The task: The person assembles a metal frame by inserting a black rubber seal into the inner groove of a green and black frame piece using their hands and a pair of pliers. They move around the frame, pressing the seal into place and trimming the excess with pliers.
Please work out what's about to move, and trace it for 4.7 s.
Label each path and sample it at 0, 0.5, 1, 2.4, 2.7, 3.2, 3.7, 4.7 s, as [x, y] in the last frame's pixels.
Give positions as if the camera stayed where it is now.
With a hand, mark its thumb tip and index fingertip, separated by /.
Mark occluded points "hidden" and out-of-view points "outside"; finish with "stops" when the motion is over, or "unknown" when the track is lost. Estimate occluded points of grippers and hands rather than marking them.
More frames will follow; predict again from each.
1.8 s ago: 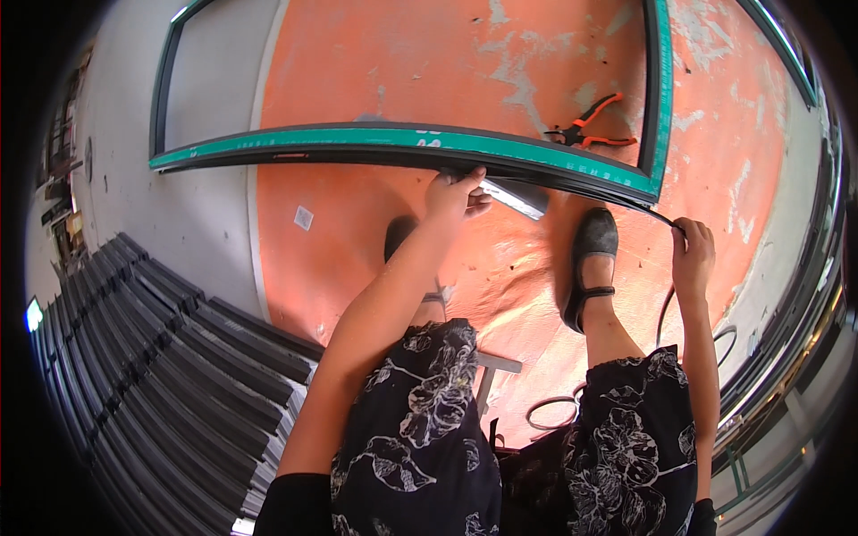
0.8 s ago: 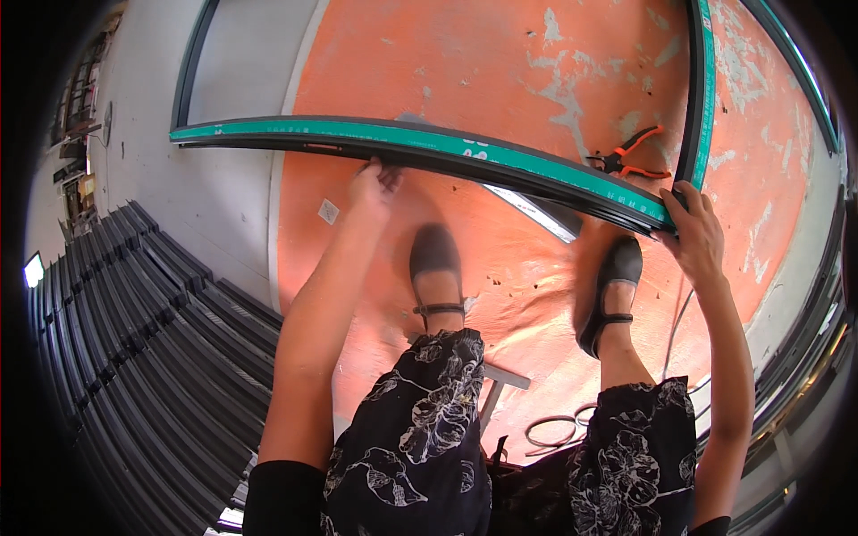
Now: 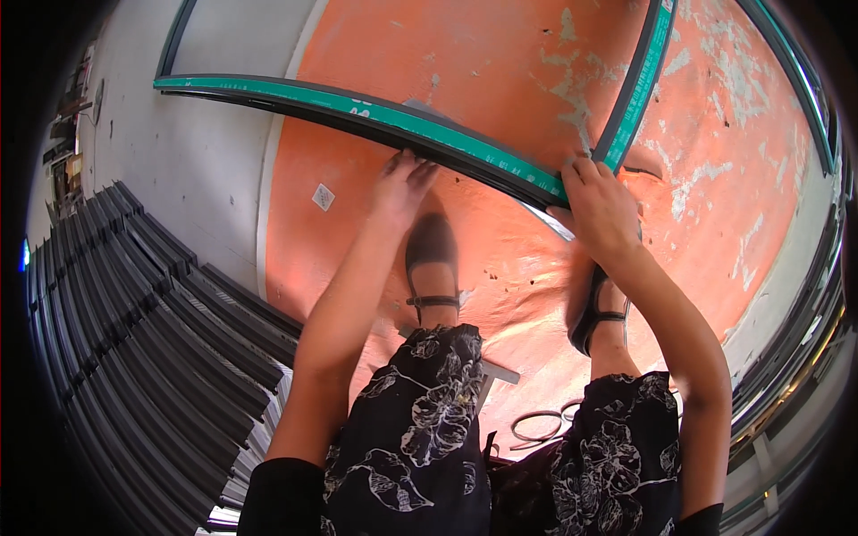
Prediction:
black rubber seal strip: [539, 209] [597, 219] [608, 237] [611, 249] [613, 244] [604, 241] [612, 244] [610, 243]
left hand: [410, 151]/[417, 150] [421, 153]/[422, 152] [451, 164]/[452, 162] [502, 192]/[499, 187] [519, 200]/[515, 196] [506, 193]/[500, 189] [453, 165]/[464, 172] [427, 156]/[441, 159]
right hand: [562, 212]/[570, 178] [616, 248]/[626, 226] [621, 245]/[627, 232] [625, 263]/[630, 267] [628, 259]/[633, 261] stops

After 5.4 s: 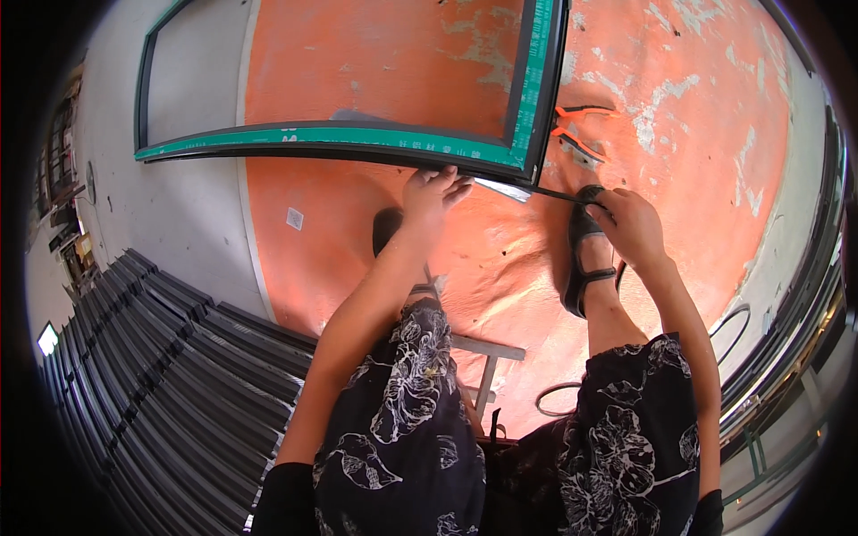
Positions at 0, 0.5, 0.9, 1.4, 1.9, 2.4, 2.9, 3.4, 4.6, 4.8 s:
green and black metal frame: [291, 137] [293, 136] [295, 138] [295, 136] [301, 137] [280, 167] [215, 166] [214, 171] stops
black rubber seal strip: [558, 194] [561, 191] [560, 187] [564, 190] [621, 264] [621, 264] [621, 264] [450, 245] [393, 124] [393, 124]
left hand: [456, 168]/[454, 170] [490, 172]/[488, 177] [509, 178]/[504, 195] [481, 173]/[481, 183] [388, 153]/[402, 155] [361, 192]/[377, 189] [267, 192]/[282, 182] [344, 232]/[356, 225] [301, 208]/[309, 210] [297, 207]/[305, 210]
right hand: [596, 211]/[603, 208] [595, 208]/[603, 206] [597, 199]/[601, 194] [594, 198]/[598, 190] [537, 182]/[509, 125] [494, 190]/[479, 177] [343, 196]/[338, 190] [474, 248]/[461, 224] [343, 217]/[320, 191] [337, 217]/[321, 193]

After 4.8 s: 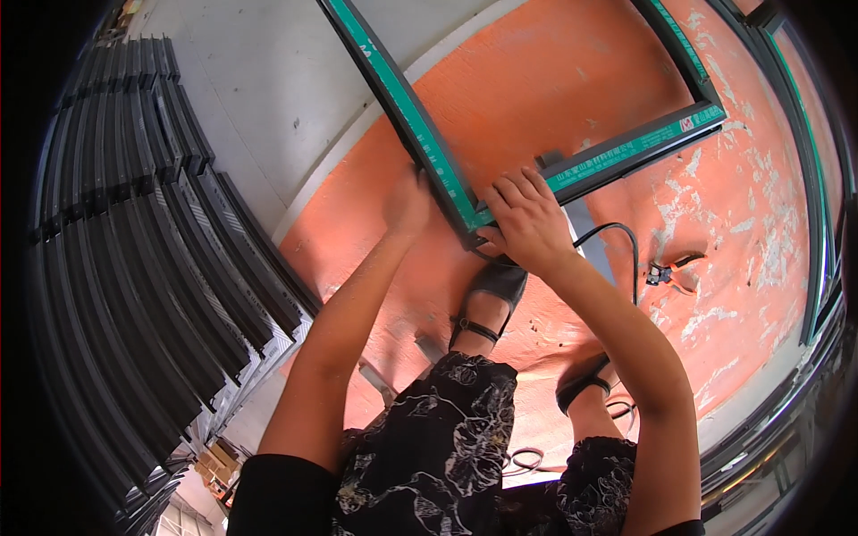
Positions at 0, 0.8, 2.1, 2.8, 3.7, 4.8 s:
green and black metal frame: [367, 50] [392, 104] stops
black rubber seal strip: [619, 226] [576, 319] [493, 322] [494, 320] [496, 321] [574, 311]
orange and black pliers: [670, 272] [670, 272] [539, 298] [482, 272] [517, 272] [651, 253]
left hand: [423, 171]/[420, 177] [465, 259]/[467, 263] [442, 260]/[446, 264] [444, 263]/[445, 266] [456, 264]/[457, 267] [469, 261]/[475, 259]
right hand: [491, 233]/[498, 202] [497, 354]/[489, 325] [536, 318]/[526, 287] [491, 293]/[478, 267] [530, 276]/[531, 272] [471, 293]/[470, 297]

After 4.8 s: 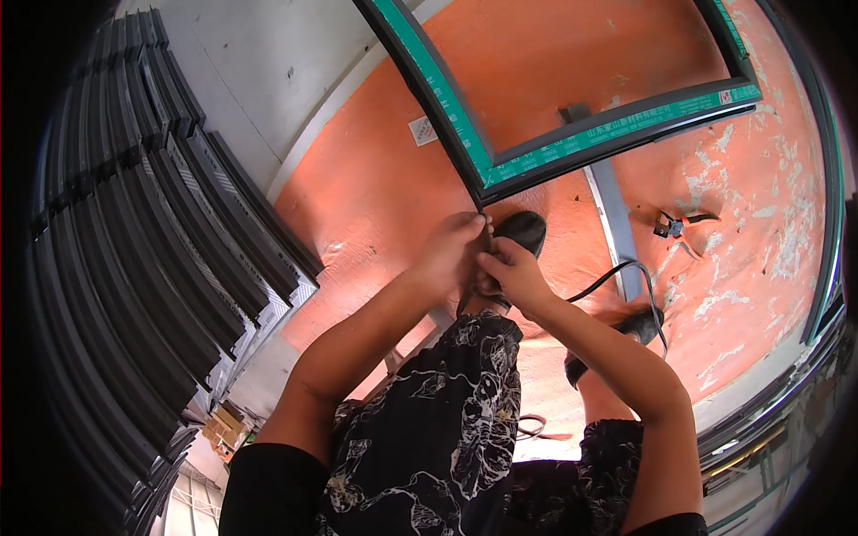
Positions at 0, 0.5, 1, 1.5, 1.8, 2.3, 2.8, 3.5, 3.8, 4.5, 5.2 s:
black rubber seal strip: [597, 284] [601, 279] [597, 278] [597, 273] [570, 269] [563, 296] [537, 295] [521, 287] [522, 287] [523, 288] [545, 279]
orange and black pliers: [680, 228] [680, 228] [680, 228] [680, 228] [677, 222] [681, 224] [501, 235] [497, 235] [498, 235] [500, 236] [689, 230]
left hand: [480, 221]/[485, 218] [468, 190]/[470, 185] [466, 187]/[467, 187] [476, 203]/[477, 201] [475, 222]/[479, 221] [466, 221]/[473, 224] [454, 221]/[457, 220] [449, 220]/[449, 217] [451, 220]/[451, 216] [453, 219]/[453, 215] [476, 217]/[482, 224]
right hand: [480, 256]/[479, 260] [486, 253]/[485, 260] [484, 253]/[483, 254] [495, 257]/[497, 251] [654, 235]/[659, 204] [682, 243]/[683, 213] [510, 257]/[503, 247] [506, 257]/[505, 249] [507, 258]/[505, 248] [506, 255]/[506, 249] [643, 247]/[649, 213]

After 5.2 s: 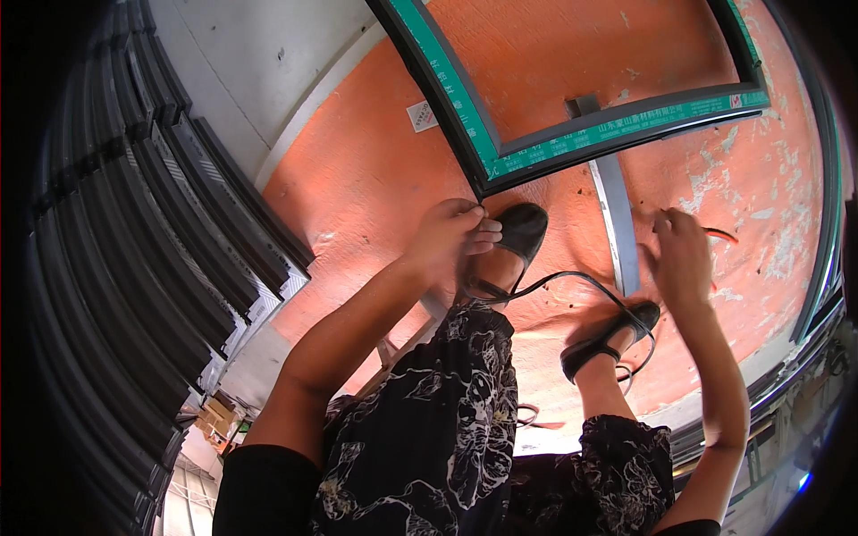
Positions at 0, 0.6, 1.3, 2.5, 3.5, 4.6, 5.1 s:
green and black metal frame: [414, 24] [401, 2] [413, 20] outside outside stops
black rubber seal strip: [552, 276] [545, 284] [545, 284] [540, 286] [586, 274] [599, 266] [600, 265]
left hand: [481, 207]/[486, 214] [436, 105]/[428, 119] [417, 60]/[411, 74] [455, 141]/[463, 141] [471, 181]/[476, 182] [478, 197]/[483, 186] [489, 204]/[488, 186]
right hand: [650, 246]/[658, 213] [503, 131]/[512, 124] [490, 133]/[511, 144] [489, 131]/[511, 143] [477, 227]/[476, 230] [518, 204]/[517, 195] [516, 206]/[515, 195]

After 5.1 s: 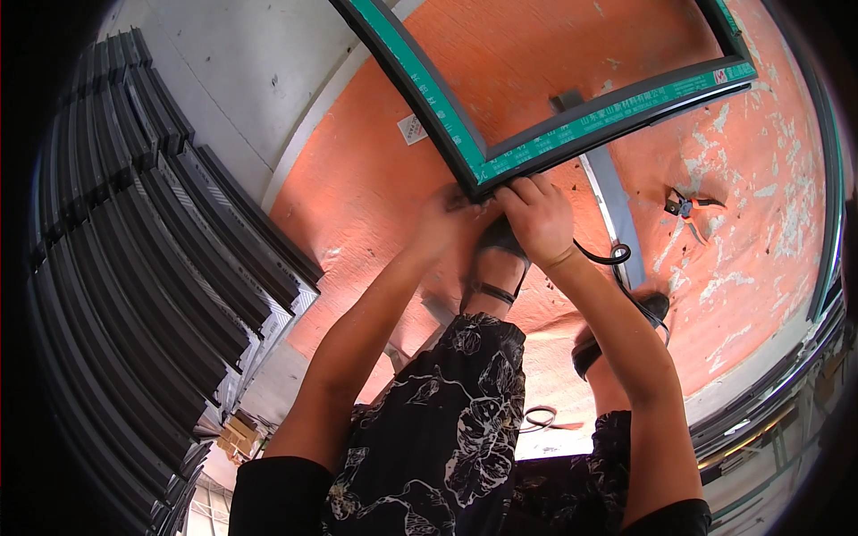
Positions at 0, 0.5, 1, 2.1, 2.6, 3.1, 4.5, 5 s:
green and black metal frame: [370, 19] [370, 19] outside outside outside outside stops
black rubber seal strip: [595, 259] [594, 253] [597, 250] [615, 156] [723, 122] [710, 128] [703, 179] [697, 184]
orange and black pliers: [686, 206] [686, 206] [686, 206] [686, 206] [686, 206] [686, 206] [634, 237] [620, 224]
right hand: [509, 208]/[506, 197] [506, 210]/[506, 202] [508, 208]/[511, 202] [667, 135]/[654, 135] [652, 115]/[656, 120] [669, 129]/[671, 130] [632, 261]/[633, 245] [630, 241]/[638, 233]

